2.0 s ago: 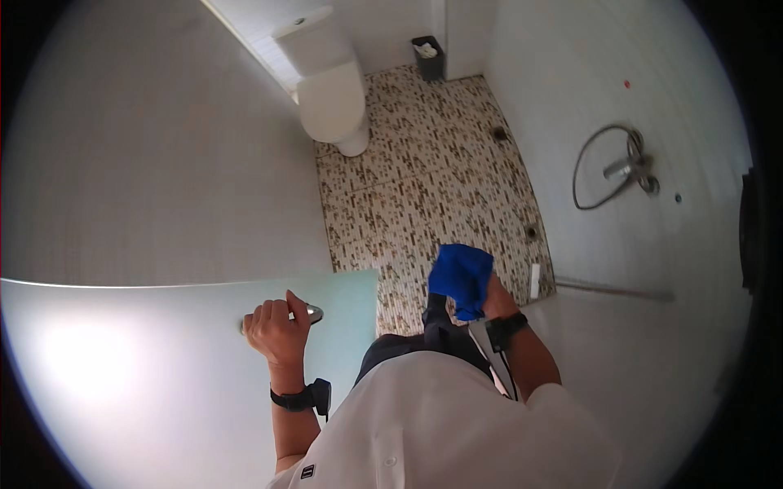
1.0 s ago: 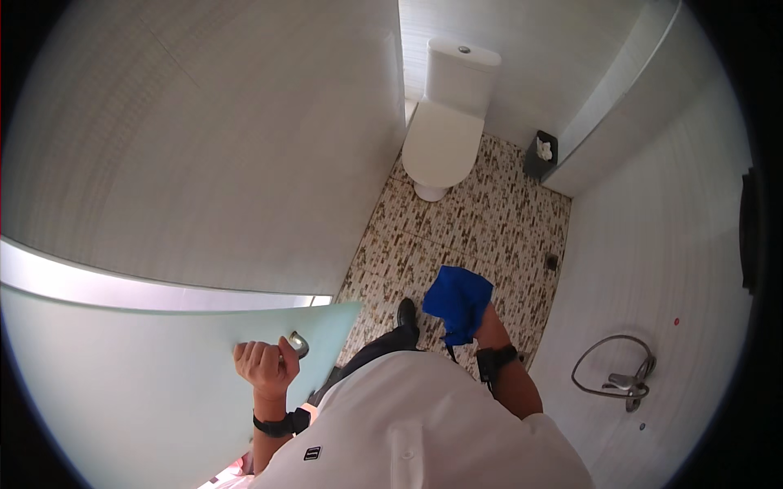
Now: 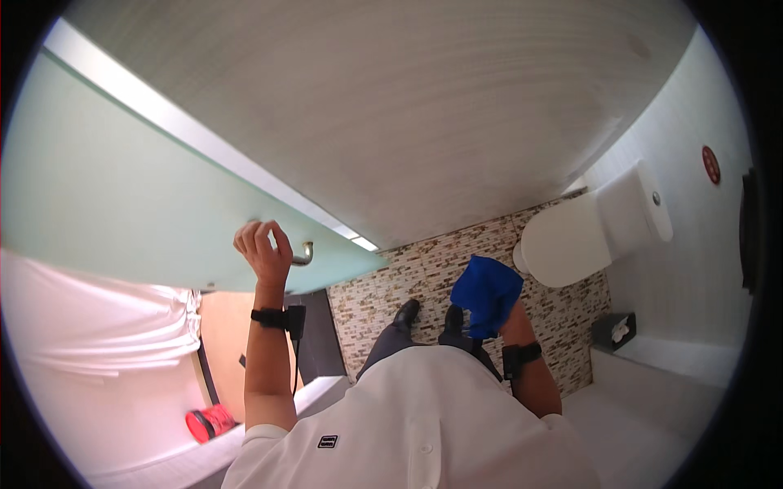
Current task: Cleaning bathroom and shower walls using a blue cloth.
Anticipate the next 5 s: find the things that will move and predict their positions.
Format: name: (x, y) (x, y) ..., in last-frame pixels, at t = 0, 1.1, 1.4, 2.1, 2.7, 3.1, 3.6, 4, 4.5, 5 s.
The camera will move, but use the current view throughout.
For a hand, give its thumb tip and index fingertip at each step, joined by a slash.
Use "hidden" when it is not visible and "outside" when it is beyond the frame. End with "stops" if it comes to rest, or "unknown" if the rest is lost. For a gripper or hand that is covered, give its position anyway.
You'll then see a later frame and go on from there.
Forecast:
blue cleaning cloth: (486, 292) outside outside (256, 62) outside outside outside hidden hidden hidden
frosted glass door with metal handle: (135, 202) (109, 176) (104, 164) (109, 162) (113, 171) (112, 155) (98, 140) (95, 134) (90, 137) (96, 129)
left hand: (273, 225)/(271, 220) (280, 222)/(283, 231) (285, 218)/(287, 229) (289, 220)/(291, 230) (291, 223)/(291, 233) (296, 226)/(296, 232) (300, 223)/(300, 232) (305, 222)/(305, 229) stops
right hand: (471, 290)/(468, 277) outside (234, 4)/outside (213, 29)/(198, 21) unknown

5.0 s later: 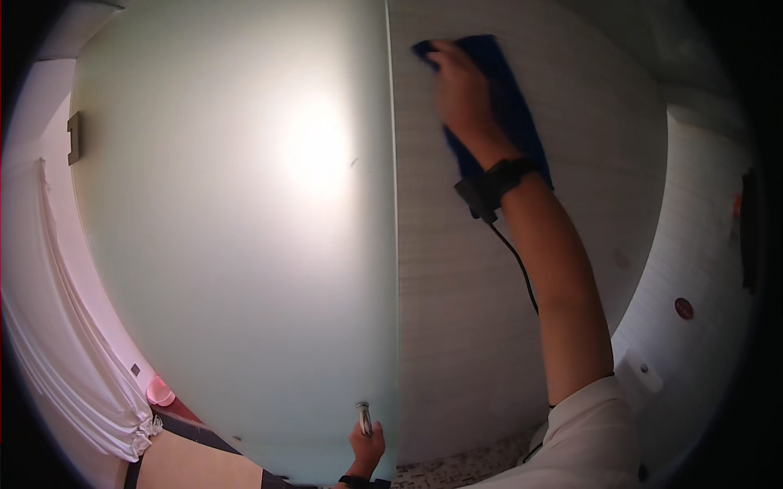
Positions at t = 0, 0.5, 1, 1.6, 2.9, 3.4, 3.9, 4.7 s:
blue cleaning cloth: (492, 110) (469, 154) (525, 140) (532, 191) (436, 267) (489, 265) (485, 284) (498, 339)
frosted glass door with metal handle: (239, 242) (226, 247) (196, 255) (177, 245) (376, 307) stops
left hand: (377, 424)/(371, 432) (364, 425)/(359, 431) (344, 429)/(346, 441) (339, 430)/(342, 438) (466, 316)/(455, 284) (483, 309)/(467, 277) (479, 311)/(457, 284) (477, 328)/(479, 311)
right hand: (442, 68)/(433, 54) (445, 119)/(433, 91) (564, 95)/(568, 74) (516, 137)/(539, 112) (449, 275)/(445, 234) (523, 251)/(526, 225) (522, 256)/(520, 245) (509, 310)/(514, 305)

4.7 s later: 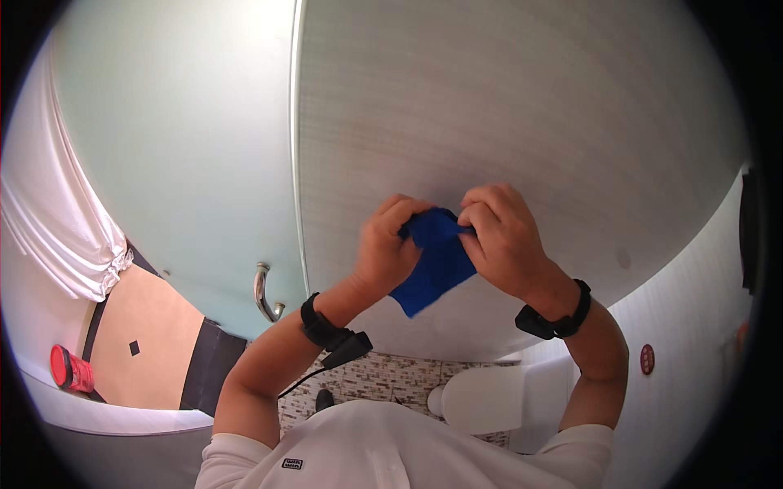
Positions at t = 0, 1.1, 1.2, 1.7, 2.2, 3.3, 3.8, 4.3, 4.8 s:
blue cleaning cloth: (436, 257) (411, 279) (413, 262) (458, 224) (462, 118) (352, 166) (491, 184) (589, 66) (569, 75)
left hand: (420, 229)/(429, 208) (412, 198)/(422, 190) (388, 178)/(396, 179) (384, 168)/(392, 176) (444, 136)/(424, 76) (338, 192)/(288, 176) (472, 206)/(476, 160) (616, 8)/outside (582, 59)/outside
right hand: (466, 227)/(473, 223) (441, 306)/(448, 303) (460, 278)/(467, 280) (527, 211)/(525, 200) (469, 154)/(500, 111) (346, 194)/(331, 163) (489, 202)/(522, 175) (621, 25)/(653, 13) (600, 69)/(639, 55)

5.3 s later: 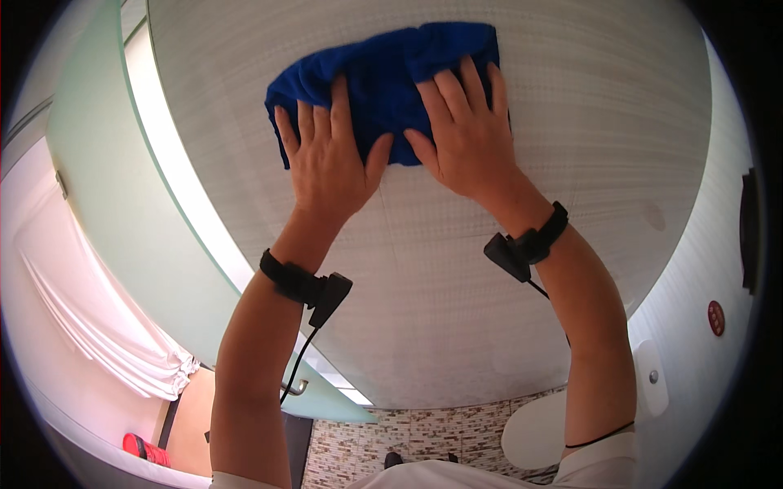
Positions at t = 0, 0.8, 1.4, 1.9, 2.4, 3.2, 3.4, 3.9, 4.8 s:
blue cleaning cloth: (385, 93) (410, 334) (319, 284) (401, 360) (428, 201) (534, 323) (568, 280) (480, 103) (653, 72)
left hand: (387, 137)/(338, 77) (400, 360)/(377, 336) (311, 305)/(276, 294) (404, 378)/(383, 363) (417, 221)/(377, 183) (525, 344)/(532, 324) (561, 302)/(567, 275) (452, 129)/(389, 92) (658, 84)/(656, 41)
right hand: (411, 132)/(422, 85) (419, 353)/(425, 337) (322, 307)/(315, 296) (410, 378)/(406, 370) (431, 241)/(432, 204) (536, 342)/(545, 327) (560, 300)/(579, 280) (480, 147)/(476, 112) (657, 87)/(674, 78)

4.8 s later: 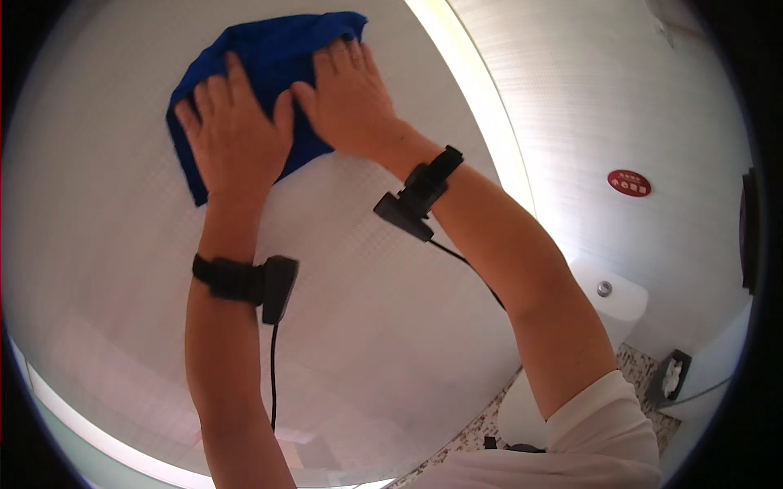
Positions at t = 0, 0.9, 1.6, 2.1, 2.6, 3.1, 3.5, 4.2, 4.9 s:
blue cleaning cloth: (272, 83) (504, 296) (396, 354) (430, 177) (488, 287) (414, 273) (216, 245) (202, 417) (379, 436)
left hand: (282, 92)/(231, 54) (506, 309)/(505, 295) (380, 393)/(356, 371) (430, 226)/(408, 182) (483, 305)/(487, 284) (405, 315)/(382, 285) (217, 265)/(159, 238) (215, 435)/(176, 437) (385, 457)/(357, 452)
right hand: (296, 87)/(322, 42) (502, 309)/(506, 297) (384, 374)/(386, 355) (427, 187)/(437, 156) (487, 297)/(491, 285) (416, 269)/(432, 234) (221, 236)/(226, 178) (203, 430)/(179, 402) (404, 438)/(396, 426)

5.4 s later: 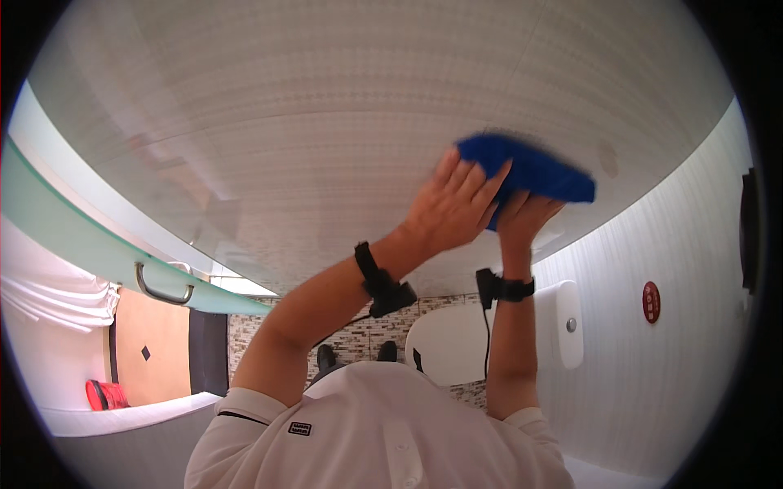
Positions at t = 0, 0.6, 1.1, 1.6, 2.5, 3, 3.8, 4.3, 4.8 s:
blue cleaning cloth: (522, 172) (295, 146) (362, 253) (322, 139) (251, 256) (370, 257) (257, 247) (266, 243) (234, 257)
left hand: (495, 206)/(503, 160) (287, 177)/(211, 148) (345, 284)/(315, 257) (319, 170)/(262, 122) (248, 259)/(225, 260) (375, 270)/(335, 254) (253, 249)/(213, 238) (265, 250)/(224, 229) (240, 249)/(205, 244)
right hand: (518, 183)/(552, 168) (301, 169)/(314, 145) (381, 274)/(382, 258) (336, 171)/(363, 127) (270, 266)/(258, 257) (398, 283)/(398, 260) (301, 274)/(289, 251) (303, 273)/(296, 246) (253, 279)/(245, 267)

